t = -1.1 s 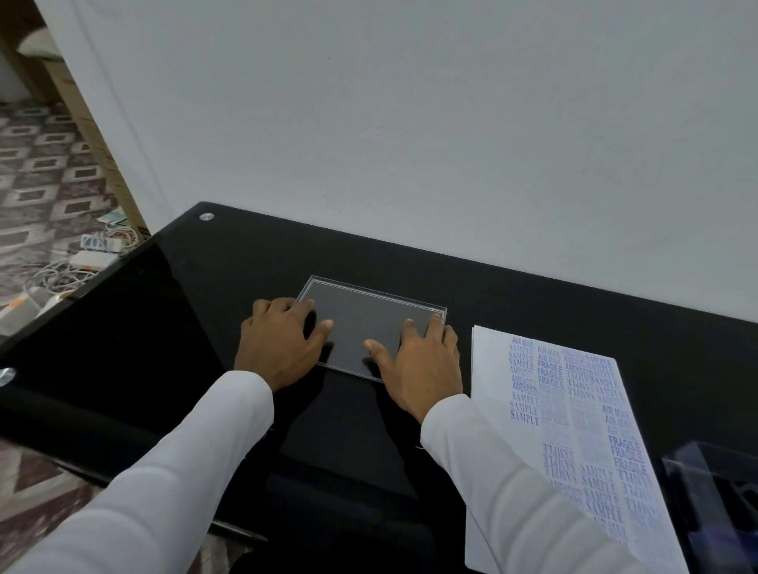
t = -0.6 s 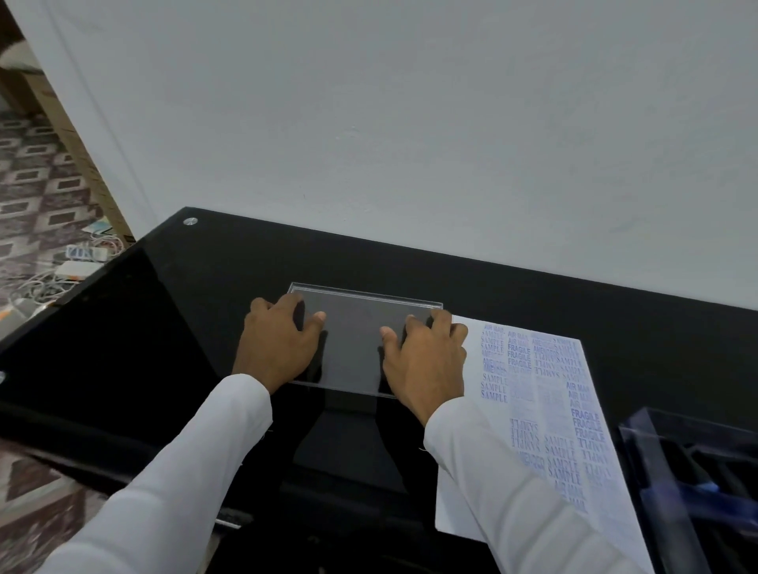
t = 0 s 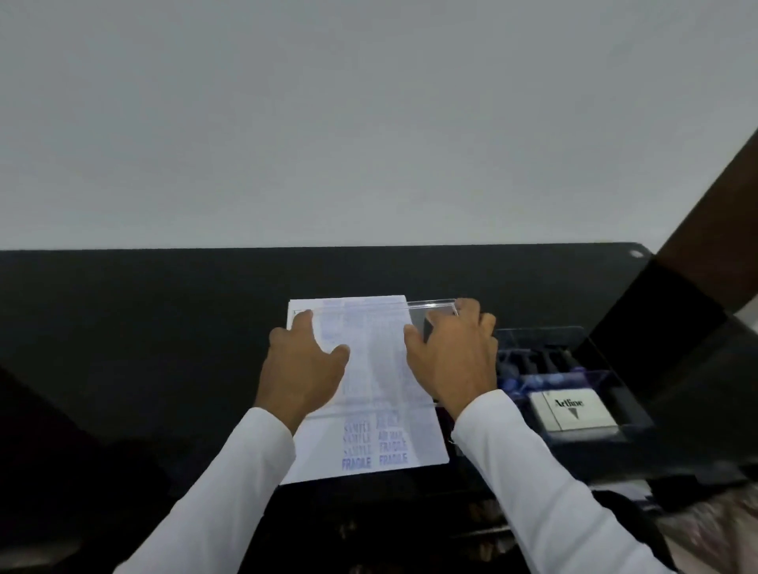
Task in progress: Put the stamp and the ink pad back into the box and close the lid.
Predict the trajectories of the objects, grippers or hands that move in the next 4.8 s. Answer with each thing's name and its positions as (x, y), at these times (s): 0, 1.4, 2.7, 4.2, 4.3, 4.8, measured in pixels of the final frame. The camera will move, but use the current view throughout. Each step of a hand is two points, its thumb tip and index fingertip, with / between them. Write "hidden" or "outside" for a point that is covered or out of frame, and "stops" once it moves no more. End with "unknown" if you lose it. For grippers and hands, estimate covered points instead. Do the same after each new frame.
clear plastic lid: (374, 349) (532, 374) (534, 357) (465, 239) stops
clear plastic box with stamps and ink pad: (554, 385) (554, 385) (477, 376) (454, 263) (455, 262) (465, 261)
left hand: (344, 341)/(308, 307) (492, 374)/(481, 343) (528, 415)/(477, 346) (454, 269)/(427, 239) (455, 270)/(427, 239) (437, 287)/(412, 255)
right hand: (410, 324)/(427, 333) (548, 346)/(562, 344) (569, 419)/(584, 348) (484, 266)/(499, 238) (483, 267)/(499, 237) (466, 276)/(487, 248)

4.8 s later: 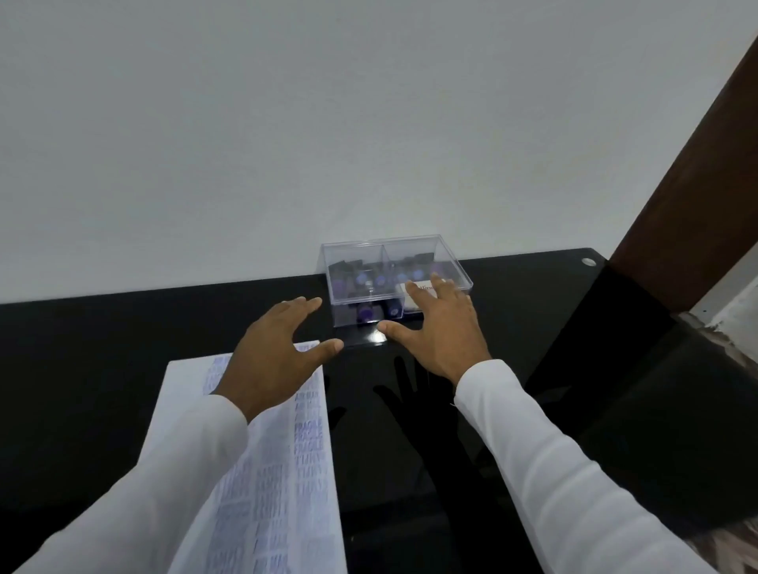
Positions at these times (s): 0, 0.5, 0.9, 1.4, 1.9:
stack of white paper with blue stamp prints: (258, 473) (258, 473) (258, 473) (264, 438) (262, 425)
left hand: (340, 339)/(316, 295) (165, 517)/(134, 452) (130, 558)/(103, 549) (151, 526)/(129, 539) (124, 510)/(143, 502)
right hand: (381, 320)/(410, 278) (229, 509)/(297, 408) (259, 545)/(310, 489) (251, 546)/(311, 494) (270, 499)/(306, 463)

